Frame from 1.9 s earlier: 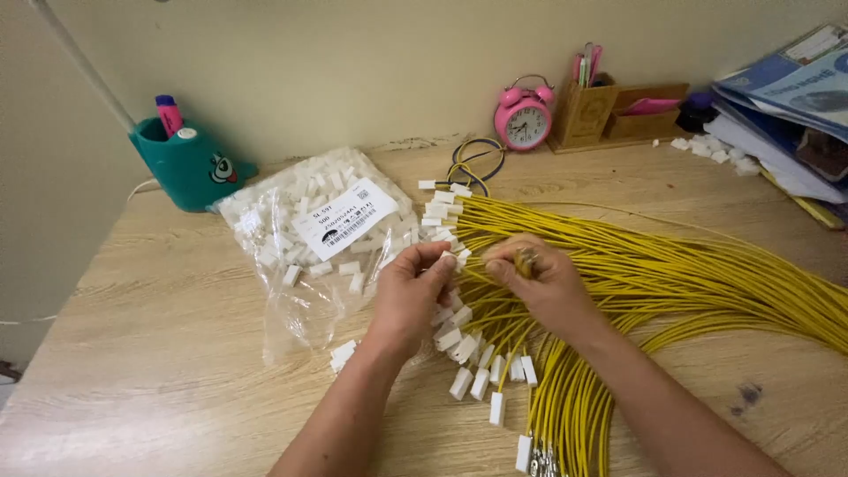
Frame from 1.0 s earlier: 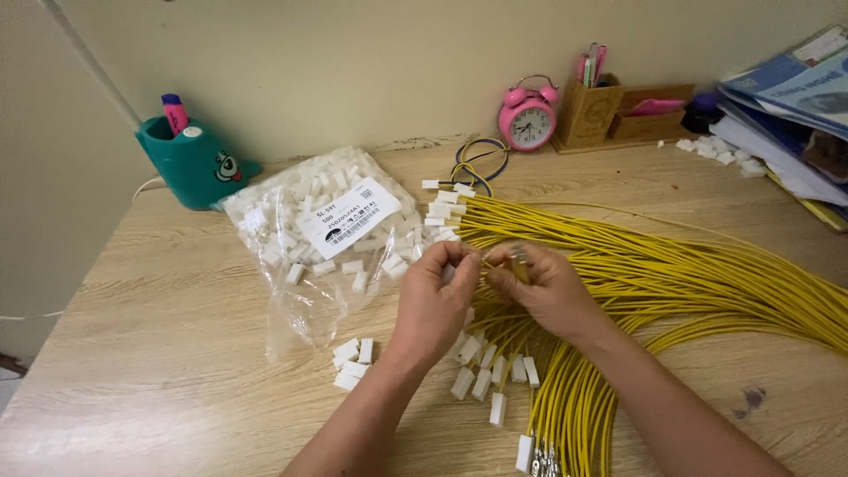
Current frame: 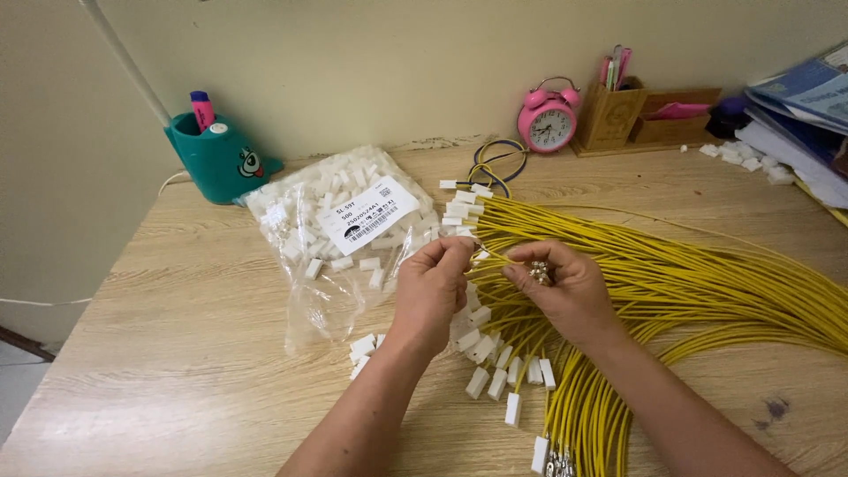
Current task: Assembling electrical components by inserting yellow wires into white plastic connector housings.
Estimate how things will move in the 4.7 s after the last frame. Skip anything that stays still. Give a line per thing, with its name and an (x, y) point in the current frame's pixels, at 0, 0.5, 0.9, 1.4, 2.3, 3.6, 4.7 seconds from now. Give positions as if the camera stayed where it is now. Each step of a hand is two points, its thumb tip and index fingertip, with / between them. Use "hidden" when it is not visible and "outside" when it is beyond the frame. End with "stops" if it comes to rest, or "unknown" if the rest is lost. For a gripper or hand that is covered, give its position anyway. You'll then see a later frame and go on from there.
bunch of yellow wires with metal terminals: (541, 273) (567, 256) (579, 254) (577, 261) (586, 263) (560, 280) (538, 283)
yellow wire with metal terminal: (498, 257) (511, 246) (518, 240) (515, 240) (518, 239) (500, 262) (498, 259)
left hand: (470, 244)/(476, 249) (459, 256)/(460, 222) (463, 247)/(464, 216) (459, 243)/(459, 217) (450, 239)/(446, 225) (464, 244)/(464, 220) (468, 243)/(465, 221)
right hand: (504, 266)/(509, 248) (527, 245)/(525, 248) (540, 243)/(527, 256) (538, 241)/(525, 259) (542, 241)/(531, 259) (511, 259)/(506, 263) (508, 265)/(513, 277)

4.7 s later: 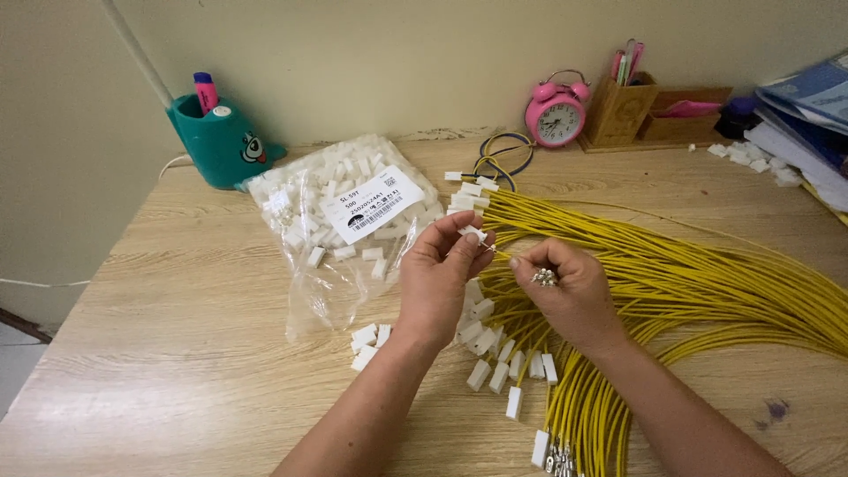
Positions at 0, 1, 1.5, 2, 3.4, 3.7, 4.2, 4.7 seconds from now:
bunch of yellow wires with metal terminals: (545, 278) (548, 284) (543, 293) (548, 266) (549, 252) (548, 260) (548, 263) (533, 277)
white connector housing: (473, 235) (487, 246) (488, 250) (483, 243) hidden hidden hidden hidden
yellow wire with metal terminal: hidden hidden hidden hidden (508, 248) (507, 249) (537, 246) (523, 259)
left hand: (475, 236)/(473, 214) (486, 248)/(480, 230) (486, 253)/(479, 240) (488, 247)/(480, 230) (496, 242)/(501, 226) (491, 236)/(497, 229) (370, 303)/(382, 292) (406, 343)/(381, 335)
right hand: (515, 260)/(520, 271) (510, 250)/(510, 258) (515, 259)/(515, 265) (513, 257)/(510, 253) (522, 257)/(518, 267) (515, 261)/(521, 251) (515, 261)/(516, 265) (510, 257)/(509, 267)

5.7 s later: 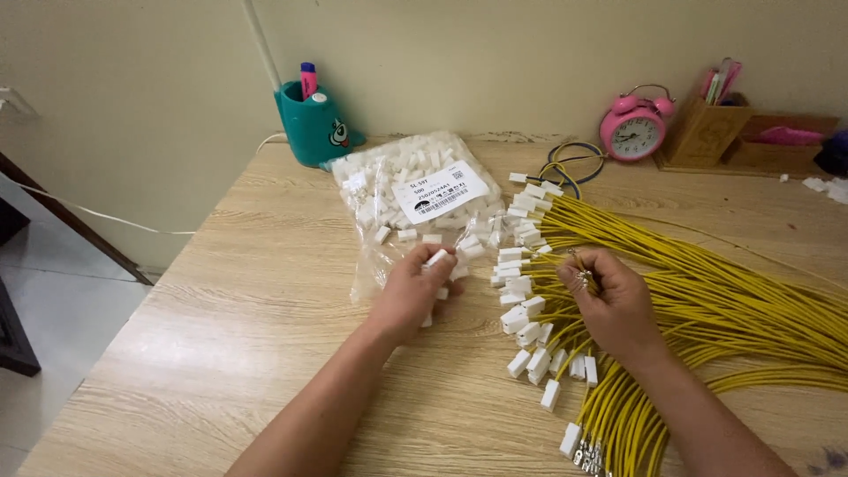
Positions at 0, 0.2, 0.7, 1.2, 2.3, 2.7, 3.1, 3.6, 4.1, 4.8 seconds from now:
bunch of yellow wires with metal terminals: (584, 278) (585, 279) (622, 263) (626, 262) (639, 257) (624, 273) (628, 274) (631, 272) (636, 269) (636, 264)
handful of white connector housings: (441, 290) (454, 276) (482, 247) (521, 238) (539, 263) (530, 256) stops
white connector housing: (436, 258) (447, 260) (483, 206) (521, 206) (549, 227) stops
yellow wire with metal terminal: (576, 261) (576, 261) (608, 241) (610, 242) (583, 240) (564, 252) stops
left hand: (449, 262)/(450, 258) (465, 266)/(466, 255) (476, 202)/(497, 201) (507, 200)/(519, 192) (548, 218)/(555, 210) (537, 208)/(536, 212) (536, 206)/(535, 213) stops
right hand: (565, 262)/(565, 267) (565, 261)/(565, 269) (586, 248)/(581, 268) (584, 253)/(582, 271) (601, 242)/(585, 262) (579, 253)/(575, 261) (583, 255)/(578, 259) (580, 251)/(579, 270) (583, 252)/(582, 278) (584, 252)/(582, 280)

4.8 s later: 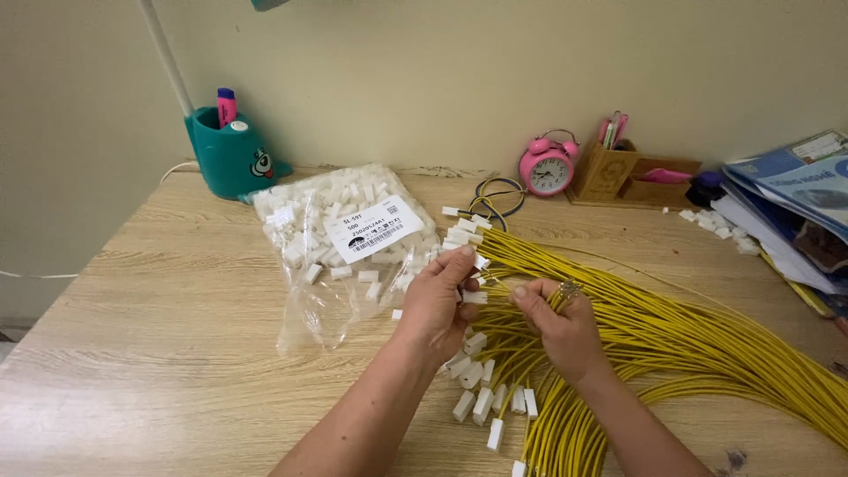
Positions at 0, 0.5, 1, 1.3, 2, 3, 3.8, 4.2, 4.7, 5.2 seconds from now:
bunch of yellow wires with metal terminals: (563, 295) (558, 300) (545, 302) (547, 304) (546, 308) (550, 298) (531, 300) (526, 301) (547, 300) (547, 301)
handful of white connector housings: (469, 295) (471, 296) (477, 303) (483, 305) (482, 304) (472, 302) hidden hidden (472, 297) (478, 301)
white connector housing: (478, 261) (479, 263) (487, 269) (492, 272) (492, 273) (481, 271) hidden hidden hidden hidden
yellow wire with metal terminal: hidden hidden hidden hidden hidden hidden (520, 282) (517, 286) (506, 273) (502, 279)
left hand: (474, 247)/(471, 254) (473, 249)/(471, 256) (482, 258)/(481, 259) (487, 261)/(486, 262) (486, 261)/(486, 260) (482, 262)/(477, 262) (521, 270)/(518, 245) (518, 269)/(523, 257) (470, 249)/(480, 248) (472, 255)/(485, 253)
right hand: (517, 286)/(517, 313) (516, 286)/(516, 315) (512, 280)/(507, 295) (514, 279)/(508, 290) (507, 282)/(504, 285) (523, 279)/(513, 282) (503, 293)/(497, 322) (501, 299)/(498, 319) (519, 284)/(513, 285) (509, 279)/(503, 283)

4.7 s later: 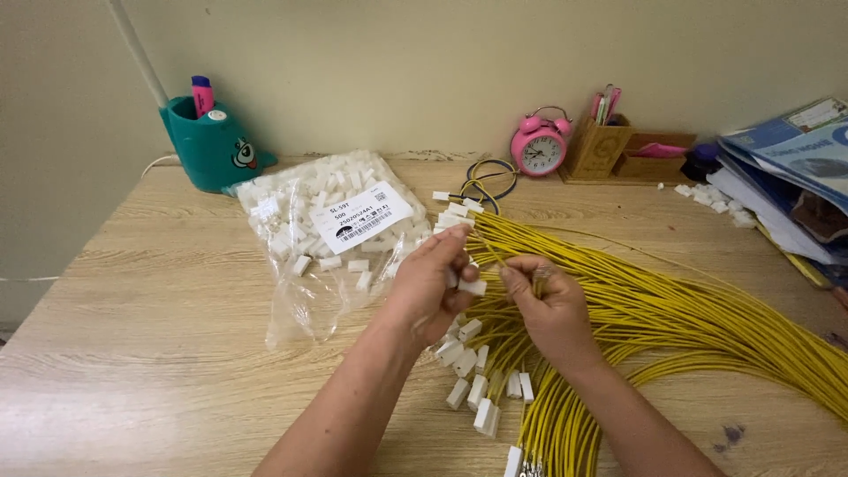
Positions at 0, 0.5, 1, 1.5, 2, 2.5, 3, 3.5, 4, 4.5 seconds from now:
white connector housing: hidden (489, 286) (496, 273) (479, 243) (471, 245) (468, 242) (463, 239) (474, 248) (481, 252) (484, 258)
left hand: (459, 233)/(470, 231) (461, 239)/(474, 236) (511, 290)/(509, 256) (480, 249)/(482, 254) (463, 234)/(471, 240) (459, 232)/(462, 230) (460, 230)/(459, 223) (472, 244)/(471, 233) (483, 249)/(474, 238) (485, 255)/(476, 250)
right hand: (511, 267)/(505, 268) (500, 262)/(494, 267) (512, 259)/(510, 266) (518, 261)/(509, 269) (507, 262)/(498, 276) (510, 273)/(507, 291) (506, 273)/(507, 292) (504, 275)/(502, 289) (503, 266)/(500, 272) (500, 271)/(498, 273)

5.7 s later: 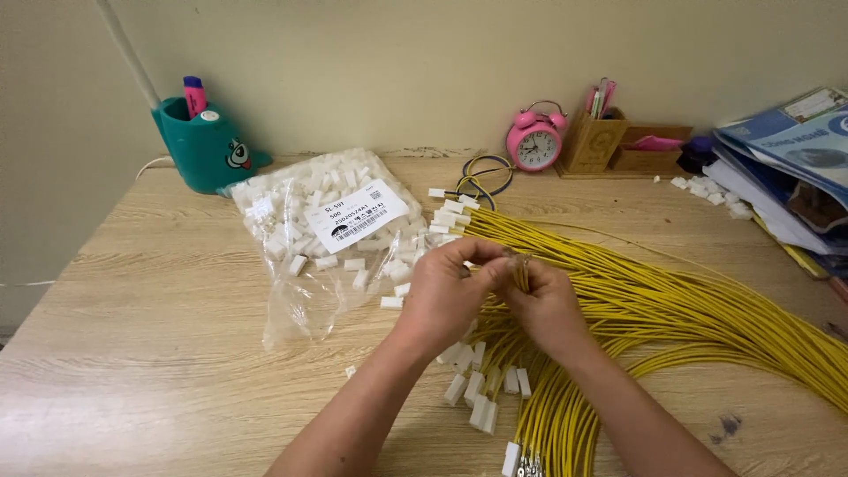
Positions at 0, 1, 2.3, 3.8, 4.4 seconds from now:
bunch of yellow wires with metal terminals: (521, 273) (525, 269) (536, 273) (544, 280) (534, 276)
yellow wire with metal terminal: (511, 262) (483, 263) (496, 257) (491, 267) (487, 266)
left hand: (515, 263)/(513, 253) (466, 245)/(473, 252) (476, 249)/(462, 237) (454, 241)/(468, 229) (458, 240)/(464, 228)
right hand: (490, 278)/(486, 278) (490, 269)/(500, 263) (515, 255)/(505, 273) (509, 261)/(505, 285) (502, 264)/(503, 288)

